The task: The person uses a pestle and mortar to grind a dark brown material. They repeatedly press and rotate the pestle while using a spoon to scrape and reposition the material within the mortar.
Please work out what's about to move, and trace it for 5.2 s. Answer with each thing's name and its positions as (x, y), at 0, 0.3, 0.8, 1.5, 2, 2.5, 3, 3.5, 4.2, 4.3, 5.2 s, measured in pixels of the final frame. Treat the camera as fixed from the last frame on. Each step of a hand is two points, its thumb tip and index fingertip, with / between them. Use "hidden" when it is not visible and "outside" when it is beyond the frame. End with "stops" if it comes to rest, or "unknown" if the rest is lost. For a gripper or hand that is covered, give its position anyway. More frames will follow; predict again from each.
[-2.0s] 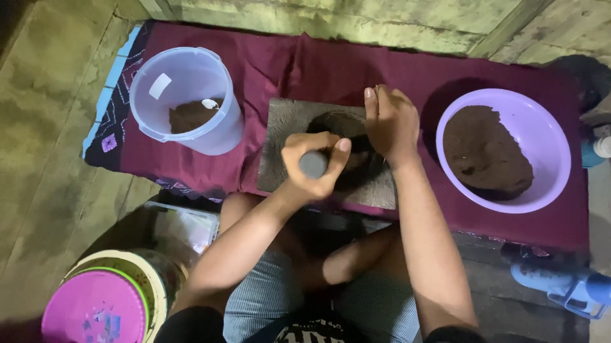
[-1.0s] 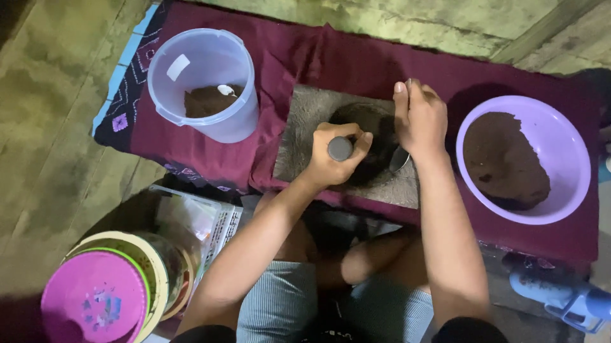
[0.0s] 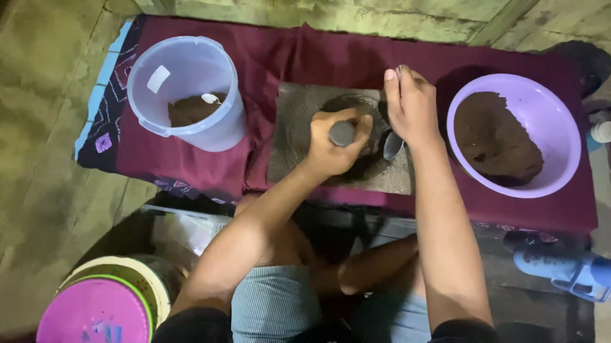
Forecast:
dark cylindrical pestle: (343, 133) (340, 144) (340, 144) (339, 146) (335, 146) (337, 140) (329, 140) (334, 143) (328, 159) (327, 166) (312, 121)
metal spoon: (394, 139) (395, 144) (395, 143) (393, 146) (389, 145) (390, 146) (390, 143) (391, 145) (391, 151) stops
left hand: (367, 115)/(354, 140) (369, 122)/(356, 153) (366, 120)/(355, 151) (365, 122)/(349, 154) (361, 125)/(349, 154) (359, 115)/(348, 146) (355, 116)/(340, 146) (359, 115)/(342, 148) (361, 132)/(355, 152) (363, 139)/(358, 157) (348, 100)/(332, 135)

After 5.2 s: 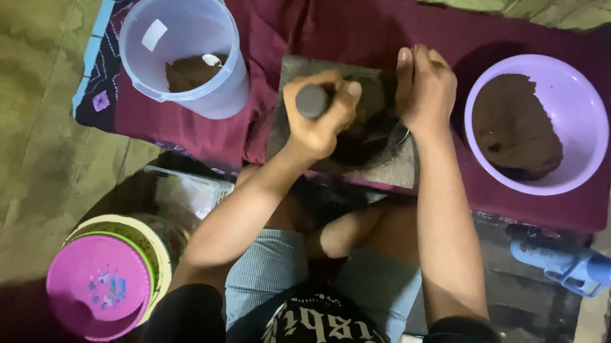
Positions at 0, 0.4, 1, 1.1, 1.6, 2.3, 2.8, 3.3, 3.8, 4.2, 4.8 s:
dark cylindrical pestle: (313, 102) (337, 104) (339, 104) (353, 101) (366, 92) (323, 81) (328, 98) (327, 111) (361, 120) (349, 127) (367, 97)
left hand: (356, 82)/(335, 120) (376, 87)/(345, 115) (375, 88)/(351, 115) (388, 87)/(356, 112) (410, 76)/(377, 105) (370, 72)/(349, 109) (377, 89)/(343, 118) (374, 102)/(346, 130) (401, 108)/(382, 129) (403, 108)/(381, 145) (389, 90)/(371, 116)
right hand: (408, 52)/(414, 75) (408, 50)/(413, 74) (406, 49)/(409, 72) (404, 48)/(404, 67) (402, 50)/(404, 67) (395, 55)/(402, 70) (408, 50)/(402, 67) (409, 52)/(403, 67) (408, 48)/(409, 68) (405, 55)/(405, 66) (394, 55)/(401, 55)

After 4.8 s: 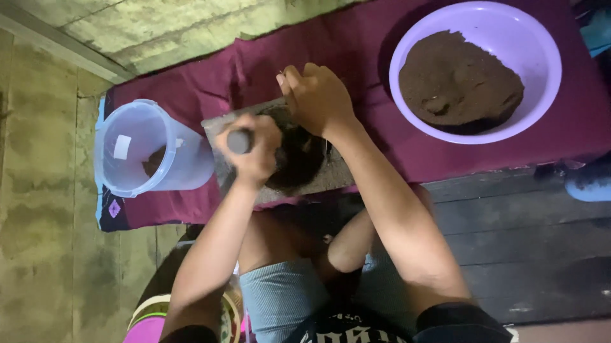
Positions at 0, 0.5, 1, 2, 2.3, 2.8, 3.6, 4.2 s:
dark cylindrical pestle: (241, 141) (246, 95) (239, 103) (244, 109) stops
metal spoon: (326, 146) (318, 139) (305, 147) (282, 163) (292, 168) (277, 166) (268, 161) (276, 160)
left hand: (254, 128)/(256, 152) (269, 89)/(258, 102) (253, 96)/(241, 115) stops
right hand: (283, 86)/(291, 82) (280, 81)/(292, 91) (270, 116)/(278, 110) (275, 150)/(290, 157) (281, 152)/(298, 159) (262, 162)/(283, 170) (267, 149)/(268, 155) (272, 157)/(275, 161)

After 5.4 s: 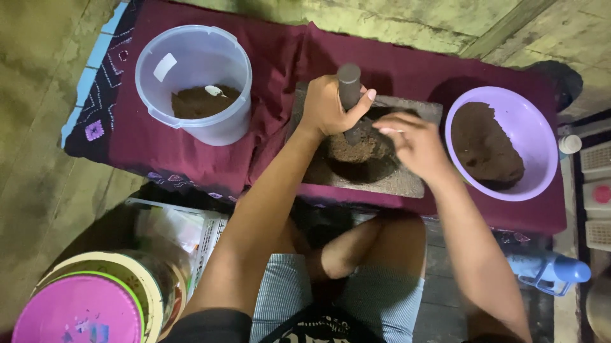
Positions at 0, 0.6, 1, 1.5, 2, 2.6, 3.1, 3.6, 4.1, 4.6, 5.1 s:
dark cylindrical pestle: (350, 98) (350, 89) (350, 90) (357, 78) (358, 78) (357, 83) (358, 85) (355, 83) (340, 80) (361, 104) (367, 119)
metal spoon: (384, 131) (379, 142) (375, 148) (338, 158) (359, 139) (368, 155) (390, 143) (395, 130) (397, 133) stops
left hand: (372, 92)/(360, 101) (370, 84)/(355, 100) (372, 85)/(353, 97) (381, 83)/(348, 93) (380, 80)/(348, 92) (383, 84)/(350, 97) (382, 86)/(354, 97) (380, 88)/(366, 93) (373, 64)/(366, 99) (390, 90)/(377, 122) (395, 103)/(381, 134)
right hand: (384, 128)/(375, 129) (382, 144)/(387, 147) (377, 152)/(377, 153) (356, 171)/(344, 163) (374, 155)/(366, 148) (375, 155)/(369, 154) (403, 135)/(402, 140) (397, 74)/(402, 95) stops

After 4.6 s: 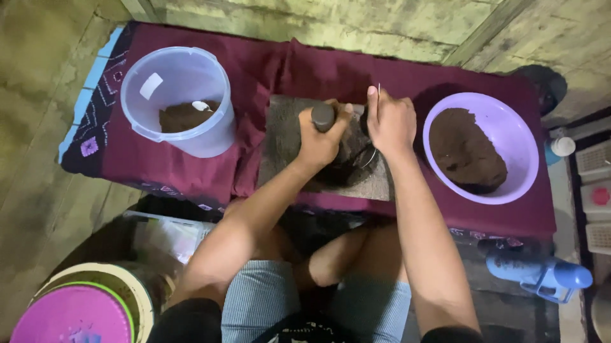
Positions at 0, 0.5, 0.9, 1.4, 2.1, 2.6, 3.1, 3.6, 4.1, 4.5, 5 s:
dark cylindrical pestle: (324, 117) (331, 131) (318, 126) (330, 130) (344, 97) (334, 98) stops
metal spoon: (370, 149) (369, 147) (367, 148) (369, 149) (368, 143) (358, 149) (348, 154) (324, 170) (341, 168) (352, 165) (323, 177)
left hand: (350, 103)/(340, 133) (356, 115)/(345, 144) (349, 102)/(335, 135) (357, 107)/(352, 132) (360, 105)/(336, 106) (345, 98)/(328, 108) stops
right hand: (369, 89)/(377, 114) (368, 88)/(376, 110) (369, 89)/(374, 111) (367, 88)/(374, 109) (371, 87)/(373, 103) (354, 112)/(354, 110) (348, 146)/(351, 146) (332, 173)/(329, 171) (351, 173)/(347, 171) (365, 162)/(360, 166) (325, 179)/(329, 178)

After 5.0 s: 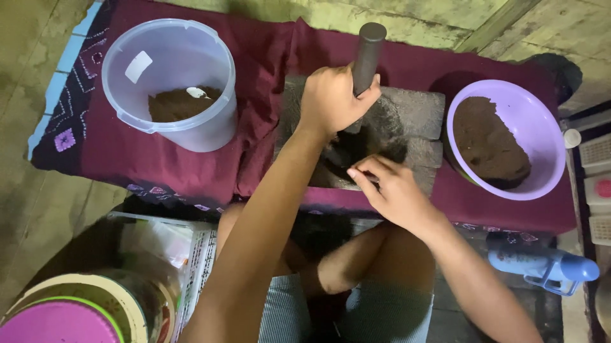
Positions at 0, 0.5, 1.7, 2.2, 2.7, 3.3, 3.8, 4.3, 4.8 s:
metal spoon: (349, 172) (353, 156) (349, 168) (383, 155) (379, 147) (380, 143) (380, 140) (389, 128) (390, 130)
right hand: (353, 174)/(355, 173) (356, 168)/(359, 167) (360, 176)/(361, 180) (388, 156)/(393, 157) (381, 157)/(387, 154) (395, 130)/(394, 126) (380, 139)/(392, 147) (390, 127)/(393, 124) (390, 127)/(398, 130)

